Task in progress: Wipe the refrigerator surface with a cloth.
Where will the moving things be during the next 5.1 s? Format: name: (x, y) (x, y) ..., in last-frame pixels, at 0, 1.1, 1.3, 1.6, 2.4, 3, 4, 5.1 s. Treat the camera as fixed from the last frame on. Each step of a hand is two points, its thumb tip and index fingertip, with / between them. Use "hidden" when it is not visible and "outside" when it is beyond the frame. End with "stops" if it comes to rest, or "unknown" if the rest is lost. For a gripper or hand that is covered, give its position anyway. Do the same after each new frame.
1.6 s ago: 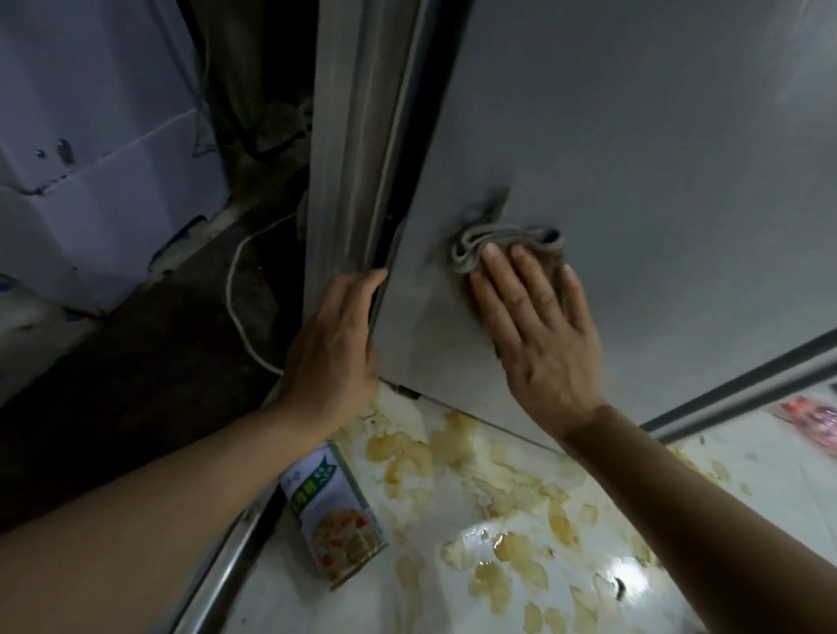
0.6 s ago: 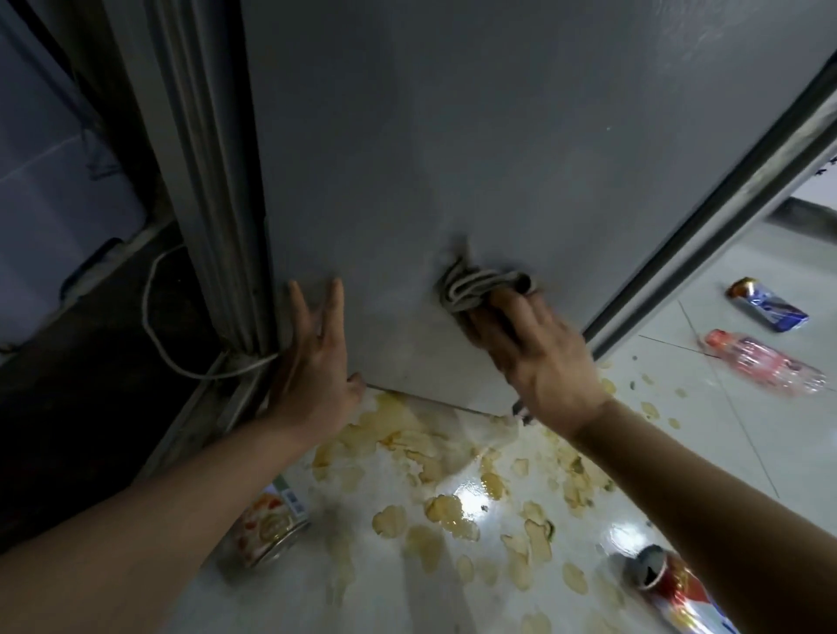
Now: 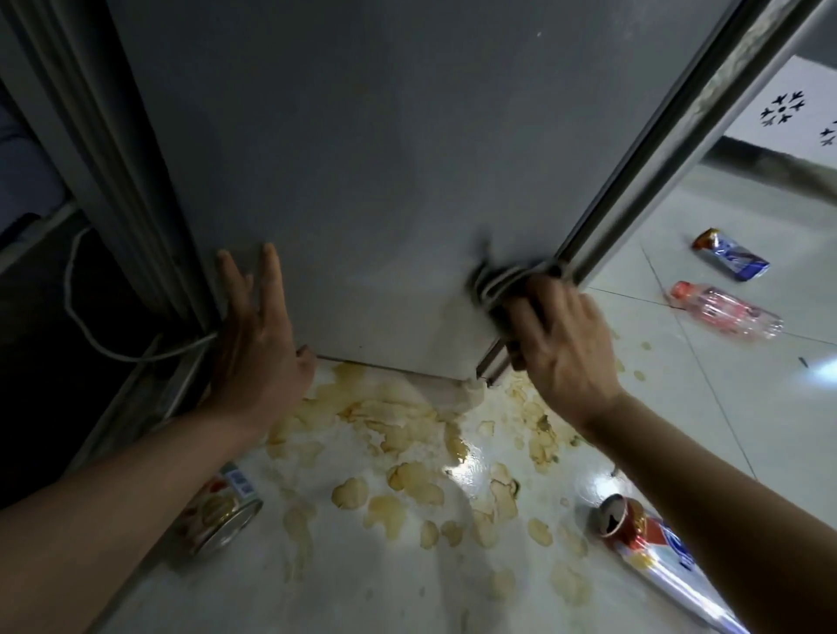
gray-brown cloth: (510, 290) (317, 339) (399, 357) (321, 339) (291, 332) (228, 332) (407, 371) (536, 394)
left hand: (307, 344)/(263, 245) (250, 364)/(215, 265) (249, 367)/(214, 274) (238, 372)/(202, 277) (195, 360)/(177, 284) (184, 366)/(180, 291) (312, 369)/(291, 286) (410, 374)/(491, 314)
right hand: (512, 315)/(510, 293) (330, 352)/(323, 349) (441, 391)/(401, 370) (348, 378)/(321, 356) (334, 356)/(295, 340) (235, 367)/(204, 345) (434, 390)/(405, 369) (561, 404)/(547, 369)

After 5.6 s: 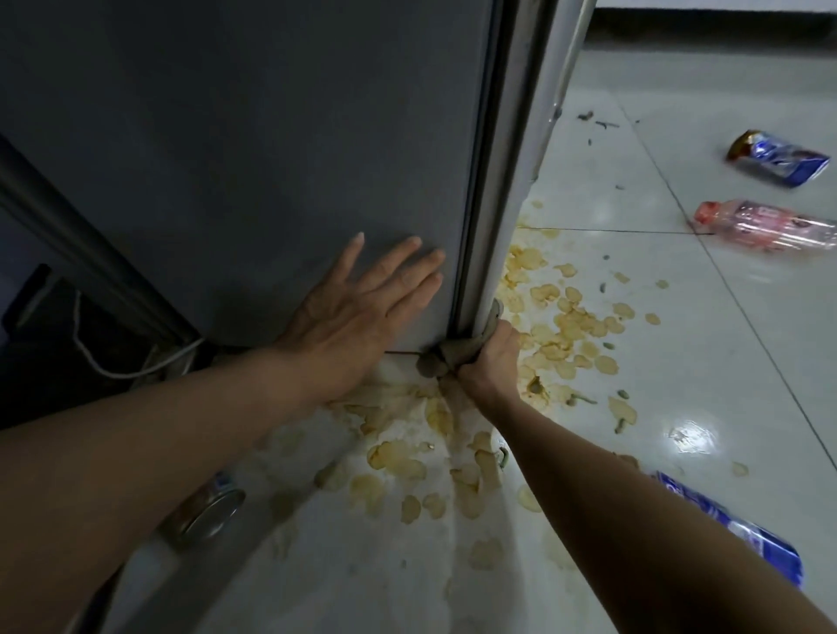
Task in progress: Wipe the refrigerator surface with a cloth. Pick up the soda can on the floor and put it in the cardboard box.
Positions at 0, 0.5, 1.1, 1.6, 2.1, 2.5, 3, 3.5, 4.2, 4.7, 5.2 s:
gray-brown cloth: (460, 348) (473, 303) (515, 78) outside outside hidden hidden hidden hidden hidden hidden
left hand: (374, 315)/(441, 262) (381, 263)/(453, 189) (320, 58)/outside unknown
right hand: (460, 367)/(489, 329) (478, 329)/(496, 297) (515, 87)/(546, 39) outside outside unknown

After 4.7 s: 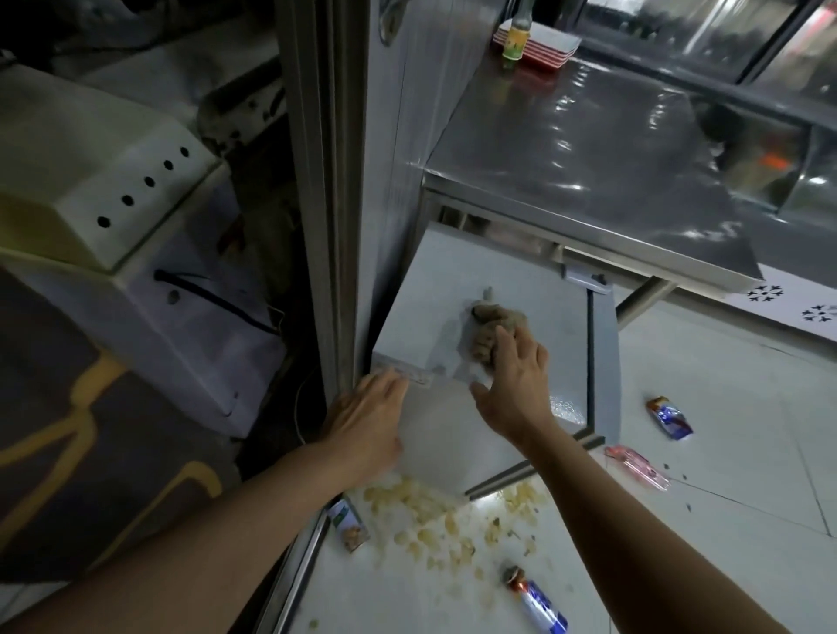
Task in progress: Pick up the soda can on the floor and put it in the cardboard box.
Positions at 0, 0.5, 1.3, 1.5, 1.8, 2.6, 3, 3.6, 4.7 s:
white and green food can: (348, 524) (348, 524) (348, 524) (348, 524) (347, 517) (393, 592) (489, 625) (559, 618) (563, 586)
tall blue, silver and red drink can: (536, 603) (536, 603) (536, 603) (536, 603) (536, 603) (536, 603) (536, 603) (536, 603) (616, 597)
left hand: (401, 426)/(409, 367) (379, 538)/(373, 484) (366, 559)/(338, 538) (364, 540)/(334, 523) (362, 522)/(339, 520) (406, 616)/(374, 595) outside/(467, 618) outside/(539, 612) (577, 603)/(540, 576)
right hand: (473, 380)/(497, 326) (439, 522)/(456, 460) (394, 576)/(404, 533) (394, 575)/(407, 535) (397, 571)/(411, 536) (468, 624)/(492, 588) outside outside/(614, 631) (606, 620)/(626, 613)

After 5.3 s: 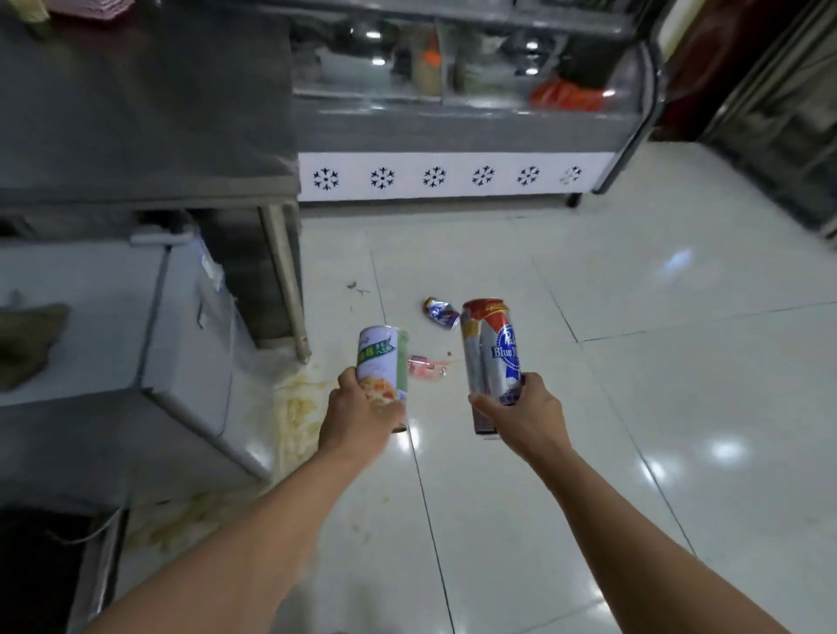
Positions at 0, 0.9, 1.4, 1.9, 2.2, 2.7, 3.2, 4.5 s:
white and green food can: (382, 374) outside outside outside outside outside outside outside
tall blue, silver and red drink can: (492, 365) outside outside outside outside outside outside outside
left hand: (404, 391)/(359, 374) outside/(784, 186) outside outside outside outside outside outside
right hand: (469, 391)/(507, 379) outside outside outside outside outside outside outside

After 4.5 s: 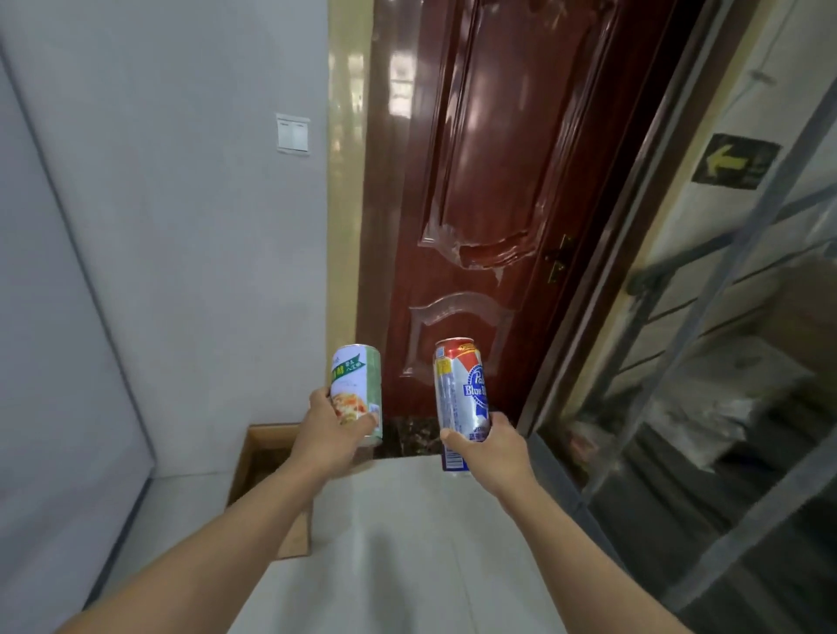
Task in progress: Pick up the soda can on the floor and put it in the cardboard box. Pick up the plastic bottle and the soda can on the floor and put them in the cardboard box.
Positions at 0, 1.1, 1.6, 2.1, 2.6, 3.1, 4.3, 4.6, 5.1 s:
white and green food can: (356, 392) (309, 324) (271, 348) (265, 407) (271, 474) (276, 499) (283, 461) (283, 461) hidden
tall blue, silver and red drink can: (462, 401) (354, 296) (290, 318) (275, 376) (276, 446) (280, 475) (289, 444) (289, 444) hidden
left hand: (375, 412)/(338, 393) (326, 323)/(297, 332) (284, 344)/(263, 362) (275, 399)/(260, 421) (280, 464)/(266, 487) (284, 488)/(271, 511) (252, 424)/(231, 448) (240, 390)/(213, 420) (231, 429)/(197, 491)
right hand: (441, 426)/(475, 419) (350, 318)/(358, 310) (292, 337)/(293, 332) (281, 391)/(281, 386) (283, 457)/(281, 444) (286, 484)/(283, 470) (262, 412)/(252, 406) (246, 374)/(223, 364) (228, 389)/(180, 377)

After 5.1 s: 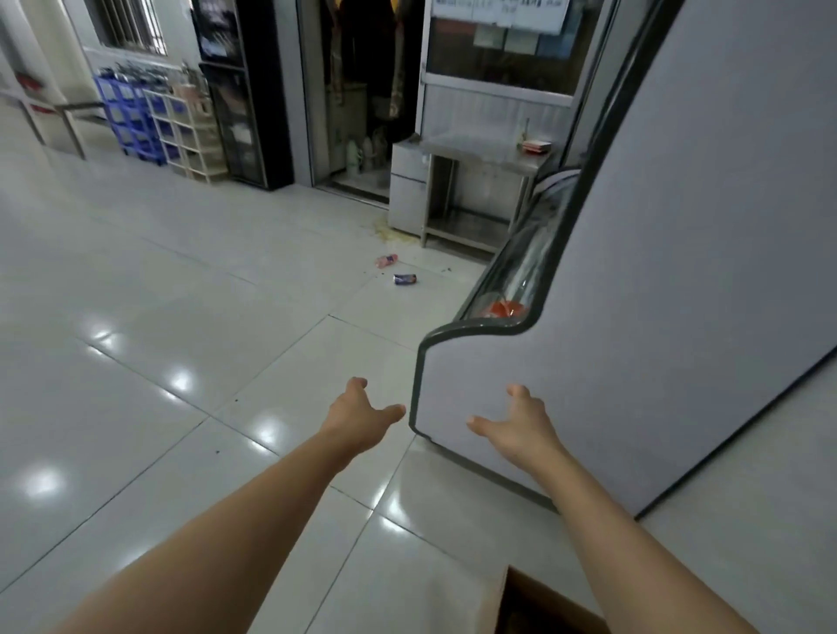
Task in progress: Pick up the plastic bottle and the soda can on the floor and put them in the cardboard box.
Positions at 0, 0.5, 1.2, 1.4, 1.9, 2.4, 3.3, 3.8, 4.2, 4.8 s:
left hand: (402, 401)/(362, 378) (204, 285)/(183, 275) (217, 173)/(200, 173) (225, 153)/(212, 153) (258, 123)/(252, 125) (301, 121)/(296, 122) (352, 125)/(352, 128) (387, 141)/(386, 145) (400, 164)/(399, 168) (399, 218)/(399, 221)
right hand: (466, 415)/(506, 386) (260, 301)/(314, 280) (258, 189)/(293, 184) (264, 170)/(295, 167) (286, 139)/(316, 140) (323, 129)/(345, 131) (363, 126)/(382, 130) (398, 143)/(413, 150) (405, 168)/(418, 176) (401, 222)/(410, 231)

